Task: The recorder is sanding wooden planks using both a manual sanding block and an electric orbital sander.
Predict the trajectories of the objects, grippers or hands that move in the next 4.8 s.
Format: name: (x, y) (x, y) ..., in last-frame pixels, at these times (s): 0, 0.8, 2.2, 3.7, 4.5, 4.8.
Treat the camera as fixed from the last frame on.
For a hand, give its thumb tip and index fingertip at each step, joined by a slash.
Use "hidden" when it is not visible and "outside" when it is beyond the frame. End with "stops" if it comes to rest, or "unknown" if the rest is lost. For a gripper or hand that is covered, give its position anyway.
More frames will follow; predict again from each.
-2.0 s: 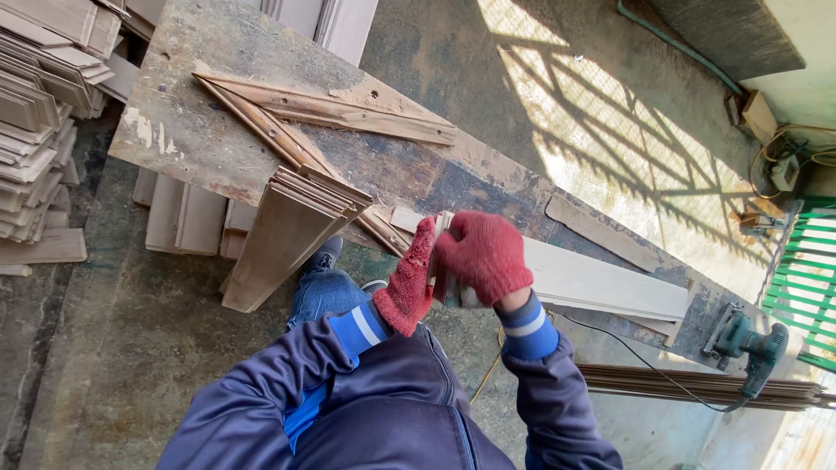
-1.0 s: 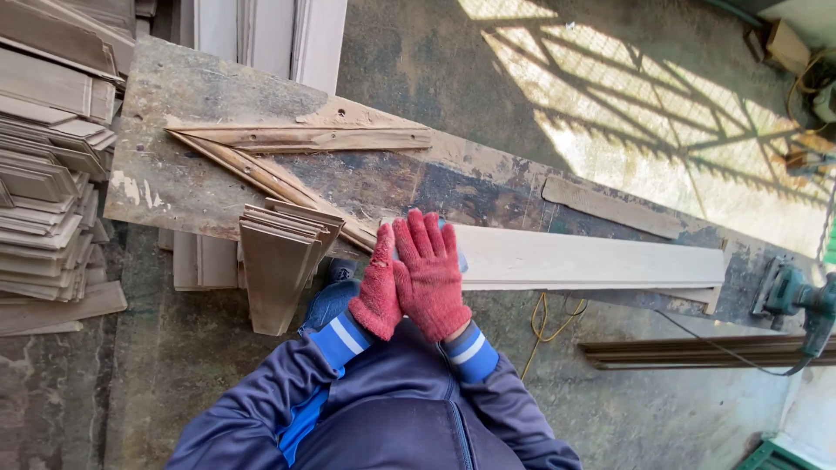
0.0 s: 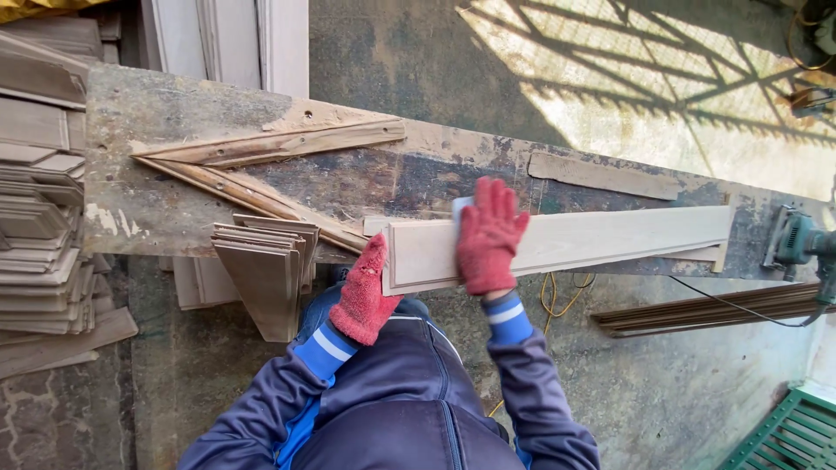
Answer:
blue sanding block: (477, 219) (441, 230) (436, 237) (435, 253) (434, 256) (445, 255)
left hand: (404, 285)/(384, 238) (428, 283)/(414, 242) (417, 288)/(409, 252) (370, 222)/(396, 222) (369, 219)/(410, 215) (418, 272)/(395, 221)
right hand: (468, 206)/(483, 179) (424, 215)/(436, 180) (400, 233)/(413, 195) (401, 258)/(415, 221) (394, 268)/(402, 228) (406, 262)/(417, 225)

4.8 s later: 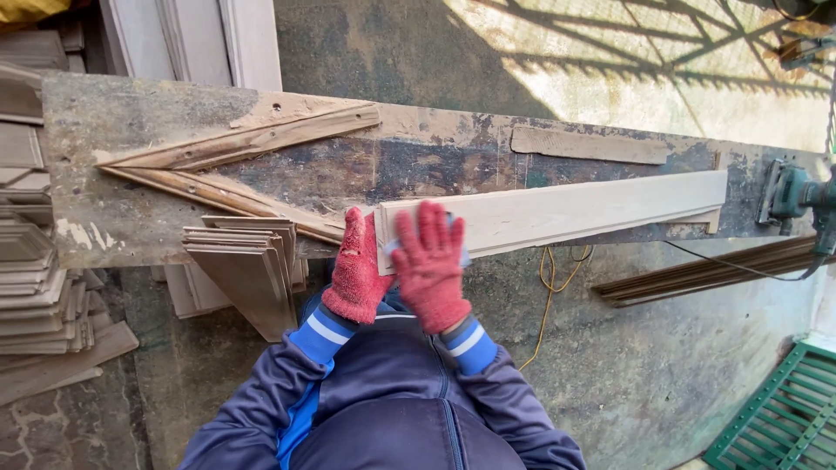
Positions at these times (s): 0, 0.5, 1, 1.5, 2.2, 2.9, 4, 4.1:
long pale wooden plank: (549, 215) (550, 218) (550, 221) (551, 217) (532, 222) (539, 213) (562, 207) (559, 206)
blue sanding block: (427, 239) (413, 232) (412, 226) (416, 222) (518, 226) (510, 218) (635, 201) (629, 200)
left hand: (401, 259)/(372, 209) (347, 212)/(391, 205) (336, 228)/(381, 217) (337, 229)/(376, 222) (349, 271)/(344, 237) (446, 230)/(444, 214) (497, 188)/(474, 162) (496, 189)/(473, 162)
right hand: (389, 250)/(395, 211) (372, 244)/(378, 202) (375, 233)/(376, 193) (372, 231)/(372, 193) (495, 210)/(508, 188) (484, 208)/(501, 182) (621, 184)/(636, 169) (605, 185)/(623, 168)

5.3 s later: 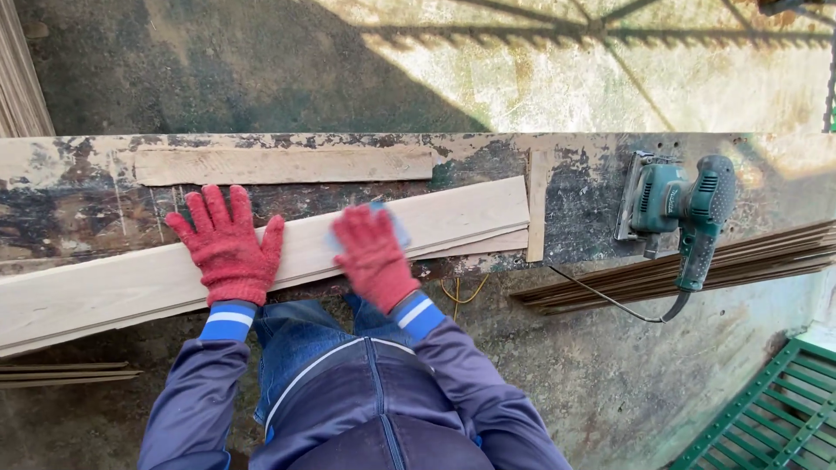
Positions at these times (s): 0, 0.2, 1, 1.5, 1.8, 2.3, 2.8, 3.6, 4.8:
long pale wooden plank: (268, 255) (269, 255) (280, 257) (287, 255) (292, 255) (292, 254) (295, 253) (297, 255) (266, 261)
blue sanding block: (367, 231) (497, 208) (400, 224) (439, 212) (474, 205) (439, 215) (494, 229) (438, 239) (322, 247)
right hand: (332, 261)/(333, 222) (471, 205)/(488, 178) (368, 240)/(377, 204) (412, 219)/(423, 187) (448, 209)/(458, 179) (412, 227)/(418, 195) (469, 236)/(482, 209) (410, 257)/(414, 227) (309, 286)/(295, 248)

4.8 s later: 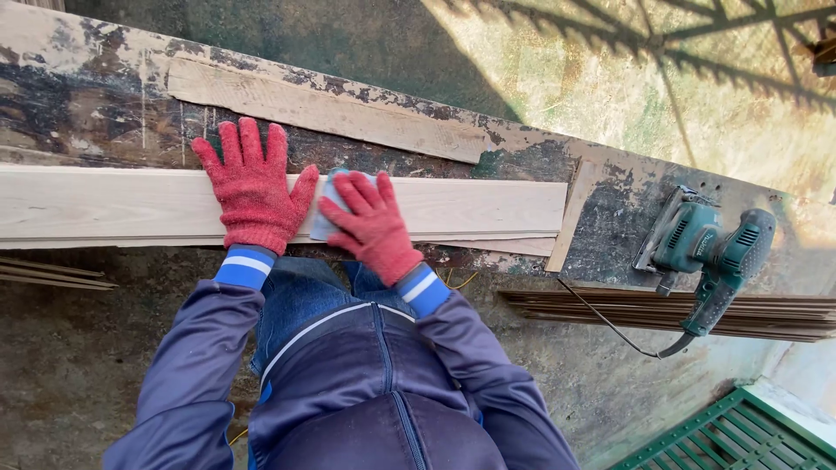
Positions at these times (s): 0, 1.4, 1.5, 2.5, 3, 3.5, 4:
long pale wooden plank: (281, 208) (321, 206) (322, 204) (272, 206) (265, 207) (256, 220) (233, 218)
blue sanding block: (344, 206) (536, 208) (561, 207) (583, 212) (580, 220) (376, 215) (403, 204)
left hand: (313, 168)/(276, 130) (312, 169)/(277, 125) (313, 168)/(278, 125) (317, 169)/(283, 128) (318, 172)/(281, 132) (302, 176)/(273, 137) (251, 184)/(212, 137)
right hand: (320, 244)/(315, 201) (512, 234)/(519, 201) (537, 230)/(549, 199) (539, 218)/(561, 191) (576, 201)/(592, 190) (334, 225)/(353, 185) (383, 201)/(417, 175)

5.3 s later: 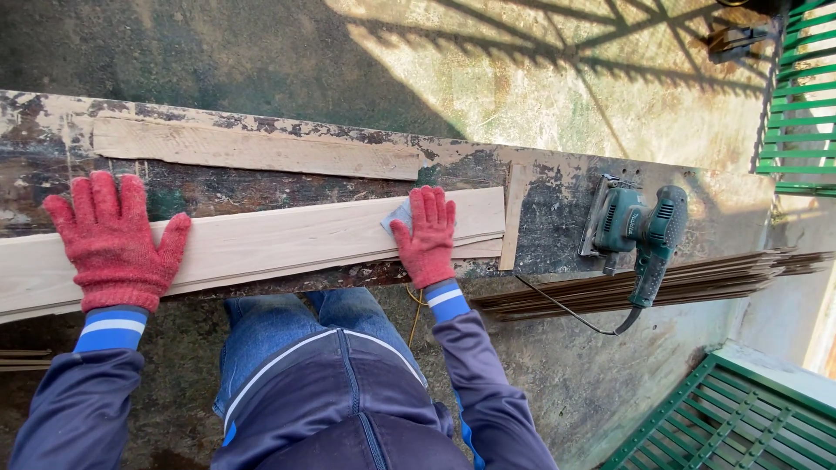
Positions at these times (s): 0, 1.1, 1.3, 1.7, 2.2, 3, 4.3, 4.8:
long pale wooden plank: (248, 245) (229, 251) (196, 254) (105, 264) (98, 277) (75, 274) (211, 257) (230, 257)
blue sanding block: (410, 218) (357, 234) (416, 225) (193, 253) (266, 245) (121, 255) (340, 227) (357, 229)
left hand: (182, 218)/(125, 178) (156, 215)/(110, 184) (141, 212)/(84, 181) (133, 216)/(73, 185) (30, 228)/outside (3, 222)/outside stops
right hand: (393, 222)/(417, 188) (341, 242)/(348, 199) (403, 230)/(418, 196) (180, 285)/(170, 233) (248, 248)/(276, 212) (96, 267)/(99, 223) (326, 229)/(347, 194) (340, 235)/(374, 208)

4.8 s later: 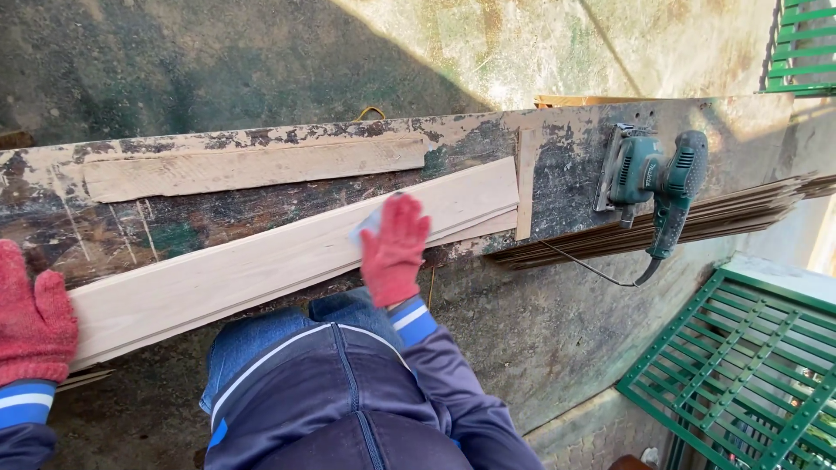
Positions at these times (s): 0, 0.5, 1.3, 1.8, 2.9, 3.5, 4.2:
long pale wooden plank: (261, 268) (253, 270) (255, 267) (232, 276) (147, 312) (11, 403) (38, 379)
blue sanding block: (380, 223) (413, 199) (391, 233) (421, 217) (309, 253) (57, 376) (34, 360)
left hand: (48, 278)/(8, 248) (49, 278)/outside (53, 275)/(7, 245) (62, 273)/(10, 242) outside outside outside
right hand: (364, 230)/(395, 201) (396, 202)/(428, 176) (370, 243)/(399, 208) (411, 221)/(438, 197) (289, 250)/(329, 229) (22, 387)/(33, 338) outside/(9, 319)

